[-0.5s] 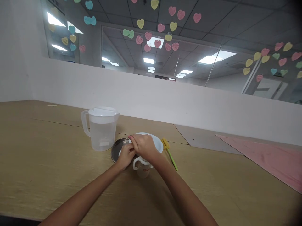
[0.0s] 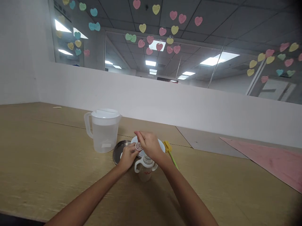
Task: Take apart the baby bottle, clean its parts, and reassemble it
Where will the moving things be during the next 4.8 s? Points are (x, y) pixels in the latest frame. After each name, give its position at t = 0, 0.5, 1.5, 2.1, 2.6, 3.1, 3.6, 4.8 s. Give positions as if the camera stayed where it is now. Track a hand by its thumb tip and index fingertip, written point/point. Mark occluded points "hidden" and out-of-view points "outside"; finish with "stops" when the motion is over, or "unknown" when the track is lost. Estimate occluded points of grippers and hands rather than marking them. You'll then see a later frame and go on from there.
bottle straw with round clear top: (139, 147) (141, 144) (138, 144) (146, 138) (148, 136) (150, 134) (148, 135) (147, 156)
thin wire straw brush: hidden (153, 135) hidden hidden hidden hidden (149, 146) (149, 146)
white collar with nipple: hidden (123, 156) (123, 156) (123, 156) (123, 156) (123, 156) (125, 156) (144, 140)
left hand: (141, 148)/(142, 153) (142, 147)/(144, 149) (141, 147)/(143, 148) (140, 158)/(143, 151) (151, 171)/(151, 151) (147, 162)/(148, 148) (130, 148)/(125, 152) (135, 145)/(139, 144)
right hand: (137, 133)/(137, 141) (167, 115)/(163, 129) (139, 146)/(137, 148) (145, 141)/(144, 140) (152, 152)/(150, 152) (149, 134)/(147, 137) (149, 138)/(146, 141) (139, 147)/(133, 137)

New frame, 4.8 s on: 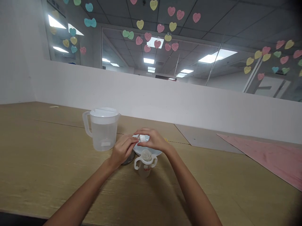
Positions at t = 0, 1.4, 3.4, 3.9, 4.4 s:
white collar with nipple: (143, 138) (147, 154) hidden (147, 154) (147, 154)
clear baby bottle cap: (126, 145) (126, 145) hidden (126, 144) (150, 151)
left hand: (134, 143)/(138, 142) (150, 167)/(149, 149) (145, 158)/(143, 142) (126, 145)/(125, 142) (148, 154)/(147, 143)
right hand: (138, 145)/(133, 135) (151, 154)/(146, 151) (136, 158)/(141, 144) unknown

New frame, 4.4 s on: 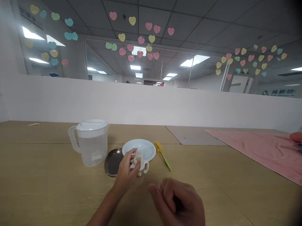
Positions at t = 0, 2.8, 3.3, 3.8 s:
right hand: (154, 181)/(170, 207) outside/(62, 193) unknown

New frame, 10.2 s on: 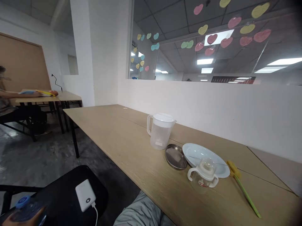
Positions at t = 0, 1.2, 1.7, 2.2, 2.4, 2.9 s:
white collar with nipple: (206, 169) (206, 169) (206, 169) (209, 171) (210, 175) (207, 172)
clear baby bottle cap: (208, 164) (208, 164) (208, 164) (211, 168) (214, 173) (214, 169)

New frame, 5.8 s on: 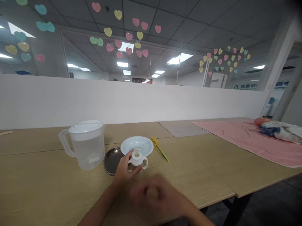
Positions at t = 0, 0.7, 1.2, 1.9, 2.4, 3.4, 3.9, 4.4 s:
white collar with nipple: (137, 156) (138, 155) (139, 156) (138, 153) (148, 138) (147, 145) (145, 147) (151, 140)
left hand: (139, 166)/(133, 150) (140, 165)/(135, 149) (141, 166)/(137, 151) (139, 164)/(132, 147) (139, 164)/(133, 148) (139, 165)/(133, 149) (139, 166)/(134, 150) (139, 136)/(141, 136)

